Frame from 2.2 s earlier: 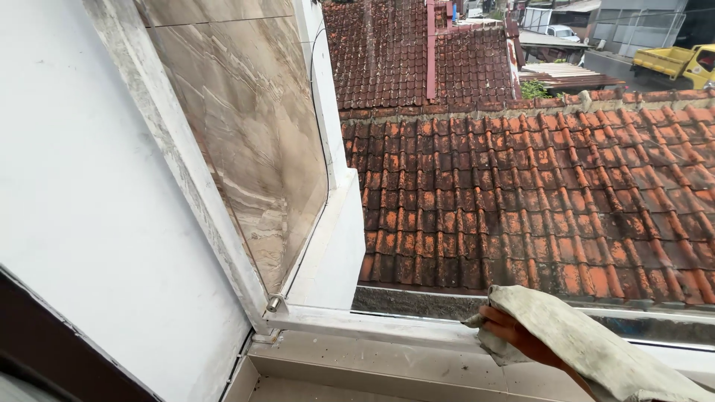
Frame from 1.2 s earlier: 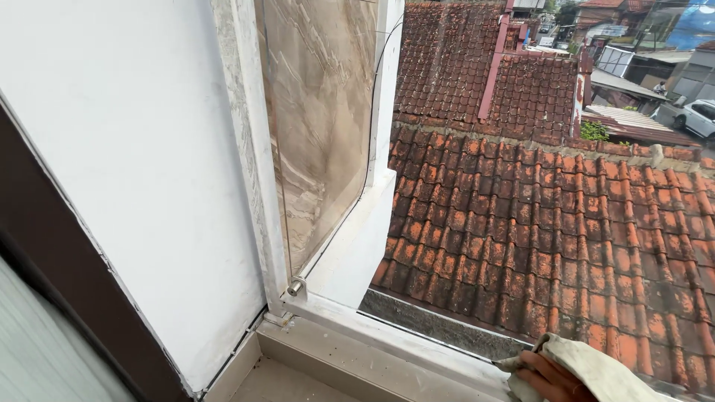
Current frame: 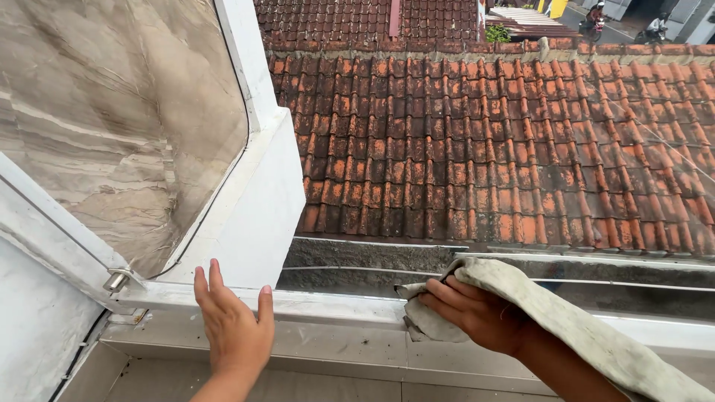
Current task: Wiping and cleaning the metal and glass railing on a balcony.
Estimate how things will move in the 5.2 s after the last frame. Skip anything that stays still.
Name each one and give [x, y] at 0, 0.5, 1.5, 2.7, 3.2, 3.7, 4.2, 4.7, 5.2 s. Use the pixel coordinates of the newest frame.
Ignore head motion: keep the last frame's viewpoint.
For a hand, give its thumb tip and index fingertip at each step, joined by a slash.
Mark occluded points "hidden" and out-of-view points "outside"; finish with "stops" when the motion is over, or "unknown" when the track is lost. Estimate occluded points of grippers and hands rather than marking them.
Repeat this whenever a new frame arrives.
dirty grey-green cloth: [547, 310] [495, 325] [490, 294] [483, 277] [334, 277] [244, 275] [371, 301] [502, 297] [447, 294]
left hand: [267, 289]/[208, 262] [249, 279]/[187, 255] [166, 302]/[121, 258] [144, 291]/[122, 256] [135, 293]/[131, 259] [131, 296]/[139, 260] [154, 291]/[131, 262] [151, 290]/[97, 260] [140, 295]/[111, 260]
right hand: [455, 308]/[425, 297] [417, 310]/[394, 296] [435, 317]/[405, 303] [445, 313]/[411, 301] [266, 294]/[243, 284] [162, 285]/[150, 275] [293, 292]/[275, 280] [446, 315]/[418, 300] [374, 311]/[351, 301]

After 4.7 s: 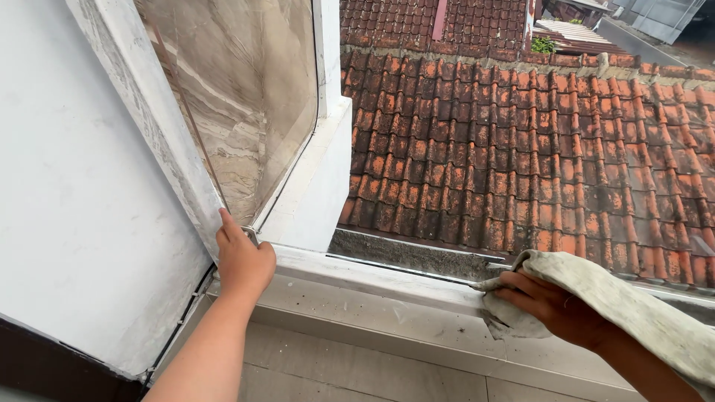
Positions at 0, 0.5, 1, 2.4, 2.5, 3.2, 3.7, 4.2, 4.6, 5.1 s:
dirty grey-green cloth: [598, 288] [553, 277] [430, 253] [694, 256] outside [557, 270] [686, 161] [562, 236] [681, 107] [595, 198]
left hand: [262, 244]/[216, 211] [256, 246]/[231, 212] [257, 251]/[239, 211] [342, 188]/[289, 157] [352, 179]/[299, 144] [360, 153]/[310, 101] [328, 138]/[272, 91] [318, 144]/[282, 98] [302, 134]/[284, 94] [292, 131]/[287, 89]
right hand: [533, 300]/[505, 284] [471, 287]/[447, 276] [347, 255]/[330, 245] [578, 254]/[547, 235] [596, 216]/[575, 197] [492, 279]/[470, 259] [584, 98]/[585, 60] [483, 251]/[461, 234] [555, 51]/[536, 16] [513, 222]/[475, 209]

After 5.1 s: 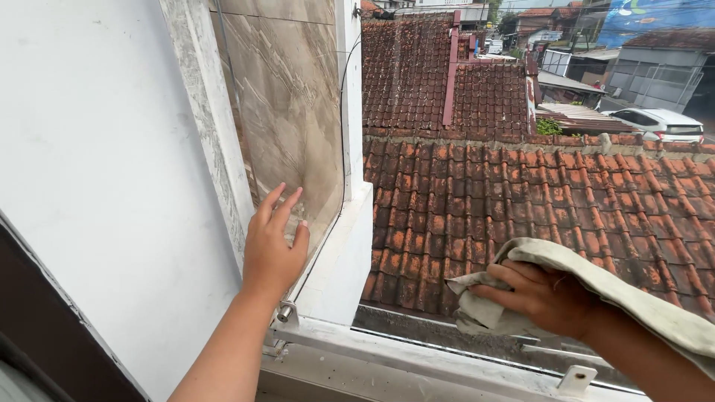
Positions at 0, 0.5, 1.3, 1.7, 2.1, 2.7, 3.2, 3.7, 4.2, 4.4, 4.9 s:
dirty grey-green cloth: [581, 271] [560, 203] [543, 161] [500, 266] [526, 213] [470, 280] [487, 202] [452, 252] [533, 167] [458, 177] [452, 305]
left hand: [303, 226]/[300, 192] [291, 206]/[258, 168] [273, 201]/[254, 178] [273, 201]/[257, 176] [270, 203]/[257, 176] [270, 212]/[251, 180] [266, 216]/[249, 187] [260, 214]/[266, 191] [258, 214]/[262, 192] [258, 216]/[265, 193] [251, 218]/[255, 192]
right hand: [512, 297]/[473, 286] [464, 172]/[435, 152] [591, 99]/[553, 70] [415, 278]/[385, 265] [510, 163]/[479, 149] [396, 289]/[370, 278] [463, 149]/[428, 137] [366, 260]/[340, 249] [439, 210]/[413, 196] [360, 171]/[341, 155] [392, 259]/[370, 249]

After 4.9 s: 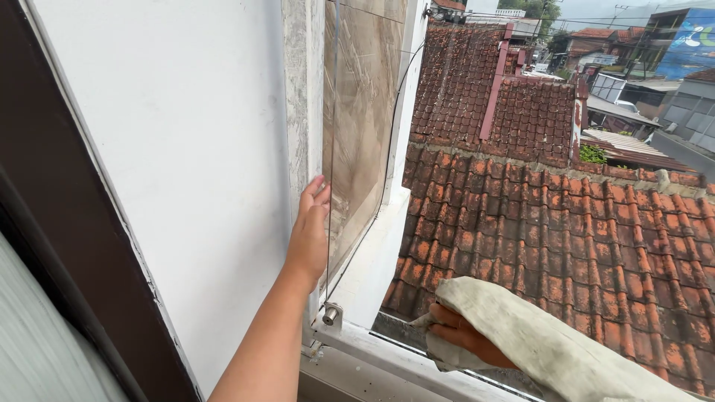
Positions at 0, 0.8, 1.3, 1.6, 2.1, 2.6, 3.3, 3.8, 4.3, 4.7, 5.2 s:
dirty grey-green cloth: [525, 329] [455, 265] [522, 217] [505, 207] [423, 333] [540, 184] [563, 325] [569, 276] [584, 290] [578, 317] [583, 300]
left hand: [320, 205]/[323, 179] [322, 210]/[320, 187] [324, 216]/[323, 191] [320, 213]/[326, 194] [330, 213]/[323, 186] [324, 213]/[326, 187] [341, 217]/[319, 181] [334, 210]/[318, 180] [324, 206]/[311, 179] stops
right hand: [458, 269]/[435, 255] [371, 253]/[349, 238] [493, 148]/[462, 134] [406, 175]/[380, 157] [363, 340]/[357, 324] [439, 166]/[408, 150] [499, 332]/[480, 321] [456, 258]/[435, 239] [470, 293]/[447, 276] [484, 332]/[466, 315] [481, 316]/[457, 300]

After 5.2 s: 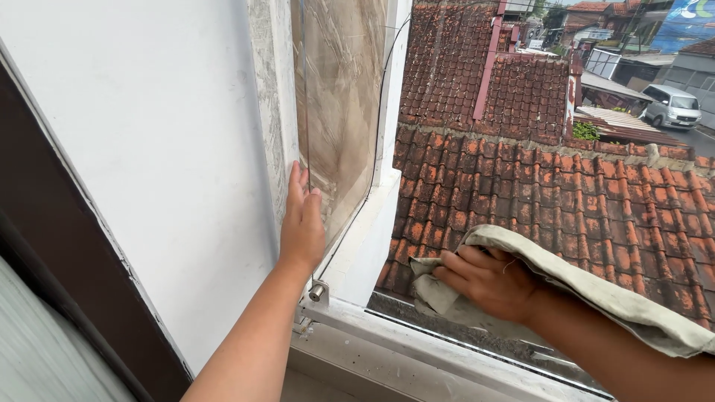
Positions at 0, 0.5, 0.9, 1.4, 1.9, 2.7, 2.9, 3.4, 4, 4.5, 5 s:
dirty grey-green cloth: [559, 271] [670, 313] [671, 319] [602, 248] [445, 234] [501, 260] [419, 266] [487, 150] [536, 141] [661, 100] [589, 98]
left hand: [313, 192]/[295, 163] [363, 211]/[335, 173] [557, 290]/[571, 272] outside/[678, 161] [504, 247]/[525, 219] [599, 292]/[613, 268] [488, 309]/[509, 294] [598, 134]/[624, 107] [657, 178]/[652, 175] outside outside
right hand: [465, 290]/[442, 276] [558, 325]/[530, 307] outside [704, 244]/[706, 184] outside outside outside outside outside outside outside

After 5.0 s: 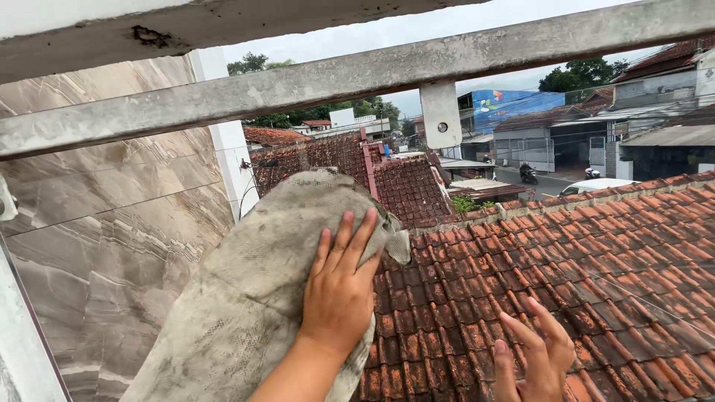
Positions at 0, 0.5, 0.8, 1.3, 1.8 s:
dirty grey-green cloth: [274, 285] [312, 233] [361, 295] [331, 260] [382, 373]
left hand: [371, 265]/[383, 253] [408, 177]/[417, 141] [480, 296]/[478, 289] [449, 228]/[459, 212] outside/[470, 381]
right hand: [497, 343]/[504, 317] [511, 334]/[511, 317] [514, 335]/[511, 319] [531, 328]/[529, 311] [544, 327]/[543, 308]

